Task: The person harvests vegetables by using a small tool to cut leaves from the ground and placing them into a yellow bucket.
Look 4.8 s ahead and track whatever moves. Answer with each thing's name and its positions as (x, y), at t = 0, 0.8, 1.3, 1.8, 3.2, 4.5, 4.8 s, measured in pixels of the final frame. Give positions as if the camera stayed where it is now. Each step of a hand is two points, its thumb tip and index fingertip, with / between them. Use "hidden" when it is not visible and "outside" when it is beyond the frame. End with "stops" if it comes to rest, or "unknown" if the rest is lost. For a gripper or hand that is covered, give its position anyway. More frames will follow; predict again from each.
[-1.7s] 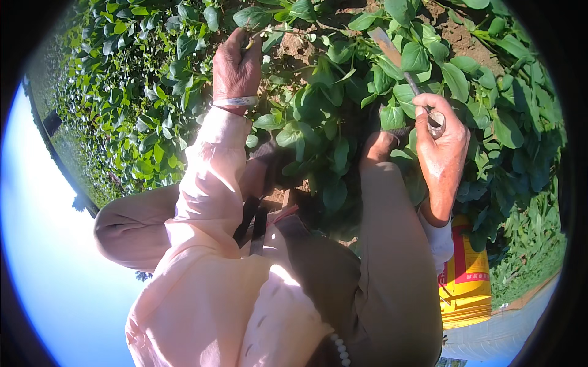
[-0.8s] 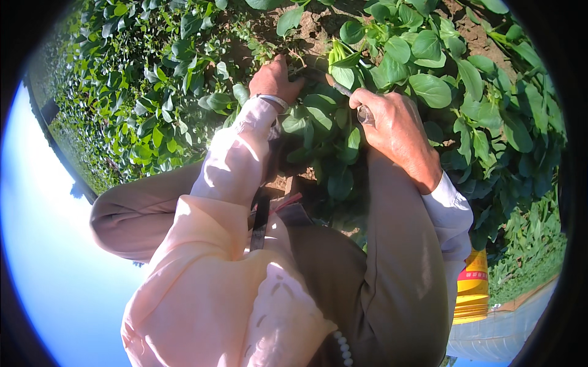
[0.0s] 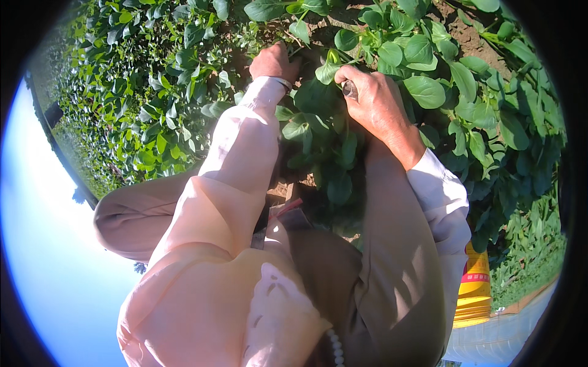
small metal weeding knife with handle: (345, 83) (295, 50) (246, 51) (253, 44) (280, 95) (279, 94) (304, 90)
bunch of thin-stemmed weeds: (276, 39) (243, 34) (218, 43) (214, 41) (257, 103) (262, 82) (258, 81)
left hand: (301, 61)/(281, 52) (250, 41)/(245, 46) (216, 36)/(216, 36) (214, 34)/(217, 37) (250, 139)/(256, 122) (251, 103)/(254, 90) (247, 93)/(248, 80)
right hand: (351, 88)/(346, 80) (321, 75)/(311, 65) (258, 49)/(257, 47) (256, 50)/(253, 45) (303, 109)/(298, 102) (304, 110)/(299, 105) (332, 103)/(327, 99)

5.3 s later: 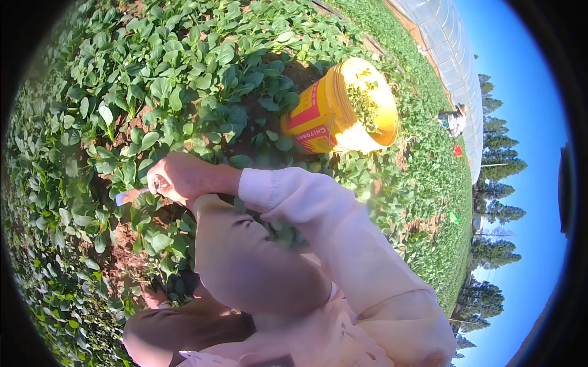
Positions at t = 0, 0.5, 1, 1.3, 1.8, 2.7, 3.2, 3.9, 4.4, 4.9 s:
small metal weeding knife with handle: (141, 192) (239, 178) (274, 199) (272, 203) (273, 212) (279, 176) (142, 151) (164, 295) (165, 294) (167, 290)
left hand: (149, 282)/(136, 283) (154, 213)/(140, 205) (150, 199)/(138, 193) (143, 199)/(131, 193) (82, 197)/(80, 201) (67, 162)/(72, 149) (167, 295)/(158, 290) (185, 302)/(176, 298) (170, 306)/(167, 305) (163, 294)/(158, 297)
right hand: (163, 191)/(158, 192) (261, 188)/(254, 186) (288, 210)/(283, 207) (288, 215)/(283, 211) (289, 223)/(284, 221) (303, 189)/(298, 186) (162, 140)/(161, 136) (171, 285)/(166, 288) stops

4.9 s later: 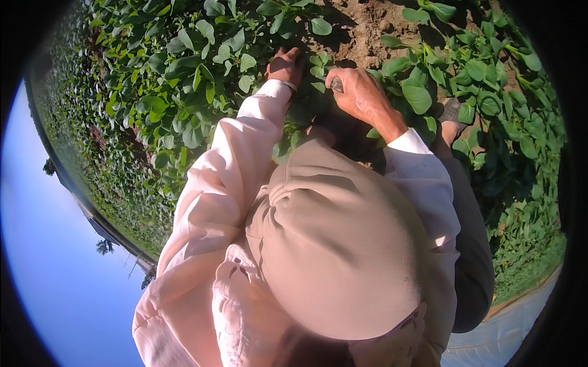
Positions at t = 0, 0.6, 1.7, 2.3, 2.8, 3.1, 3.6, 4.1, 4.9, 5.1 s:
small metal weeding knife with handle: (334, 83) (324, 90) (322, 77) (306, 70) (310, 90) (300, 92) (279, 71) (280, 70) (302, 112) (320, 112)
bunch of small-leaved weeds: hidden hidden hidden hidden (259, 75) (248, 72) (262, 62) (250, 62) (277, 84) (277, 95)
left hand: (305, 61)/(295, 51) (259, 63)/(257, 61) (278, 49)/(274, 39) (296, 52)/(283, 38) (243, 60)/(244, 59) (234, 51)/(237, 49) (251, 66)/(247, 61) (244, 63)/(240, 52) (272, 92)/(262, 89) (272, 103)/(262, 95)
right hand: (338, 86)/(332, 82) (330, 92)/(324, 85) (335, 94)/(331, 87) (319, 86)/(314, 76) (330, 110)/(323, 102) (306, 96)/(300, 89) (290, 84)/(284, 77) (291, 78)/(285, 74) (319, 123)/(313, 116) (328, 114)/(318, 107)

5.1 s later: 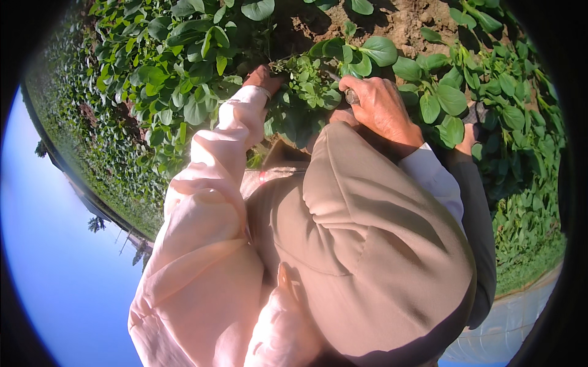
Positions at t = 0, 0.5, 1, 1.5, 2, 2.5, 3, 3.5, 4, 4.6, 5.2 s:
small metal weeding knife with handle: (348, 95) (338, 92) (330, 83) (332, 76) (332, 108) (332, 94) (319, 91) (320, 97) (339, 110) (332, 119) (324, 116)
bunch of small-leaved weeds: (290, 70) (290, 70) (282, 73) (259, 77) (292, 72) (273, 55) (256, 61) (230, 66) (288, 66) (301, 79) (298, 83)
left hand: (285, 77)/(273, 68) (292, 77)/(272, 71) (273, 80)/(270, 80) (259, 79)/(255, 77) (273, 82)/(274, 64) (270, 75)/(267, 72) (262, 82)/(261, 81) (231, 90)/(230, 82) (277, 85)/(275, 80) (282, 89)/(282, 77) (273, 95)/(274, 83)
right hand: (356, 98)/(346, 89) (351, 90)/(343, 84) (346, 83)/(332, 78) (354, 90)/(345, 82) (337, 115)/(334, 104) (350, 107)/(351, 103) (336, 112)/(332, 99) (334, 114)/(335, 106) (339, 118)/(353, 115) (332, 123)/(335, 115) (332, 120)/(329, 112)

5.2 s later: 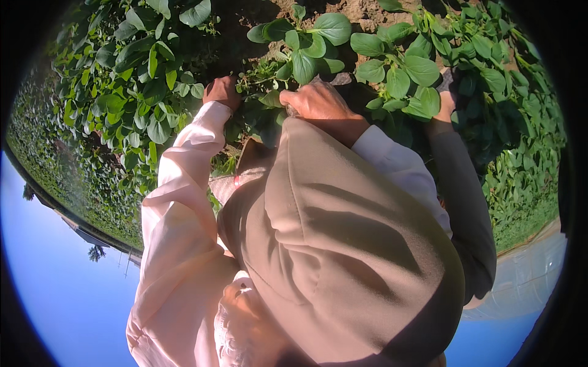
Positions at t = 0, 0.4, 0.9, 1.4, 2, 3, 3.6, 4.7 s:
small metal weeding knife with handle: (288, 108) (295, 99) (283, 58) (272, 51) (254, 44) (240, 23) (273, 53) hidden
bunch of small-leaved weeds: (259, 77) (269, 79) (172, 47) (225, 12) (181, 4) (188, 10) (258, 73) hidden
left hand: (235, 94)/(235, 81) (250, 93)/(254, 72) (176, 57)/(175, 54) (215, 24)/(213, 6) (173, 14)/(170, 15) (168, 21)/(170, 14) (228, 100)/(236, 81) (518, 324)/(528, 312)
right hand: (297, 112)/(293, 104) (302, 107)/(295, 96) (291, 74)/(283, 64) (289, 69)/(281, 61) (260, 49)/(253, 40) (245, 29)/(237, 23) (287, 64)/(280, 56) (413, 90)/(421, 80)

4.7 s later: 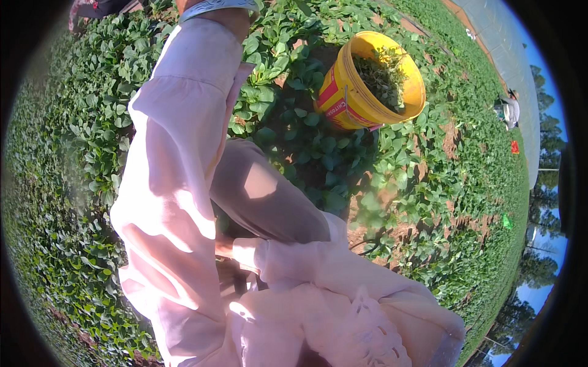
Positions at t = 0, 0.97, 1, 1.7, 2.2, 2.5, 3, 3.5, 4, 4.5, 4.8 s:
small metal weeding knife with handle: hidden (177, 171) (177, 170) (150, 203) (134, 241) (134, 263) (149, 270) (168, 265) (170, 254) (176, 252) (182, 262)
left hand: outside (226, 315)/(226, 312) (238, 312)/(238, 309) (253, 298)/(250, 296) (251, 277)/(244, 276) (254, 277)/(246, 277) (215, 288)/(210, 286) (193, 294)/(187, 293) (179, 274)/(174, 271) (181, 270)/(173, 261) (182, 268)/(175, 259)
right hand: (181, 229)/(178, 224) (189, 181)/(187, 176) (190, 176)/(186, 172) (158, 205)/(156, 201) (145, 242)/(141, 237) (147, 264)/(143, 257) (161, 258)/(160, 255) (174, 260)/(172, 260) (176, 250)/(174, 250) (182, 251)/(179, 251) (190, 262)/(183, 260)

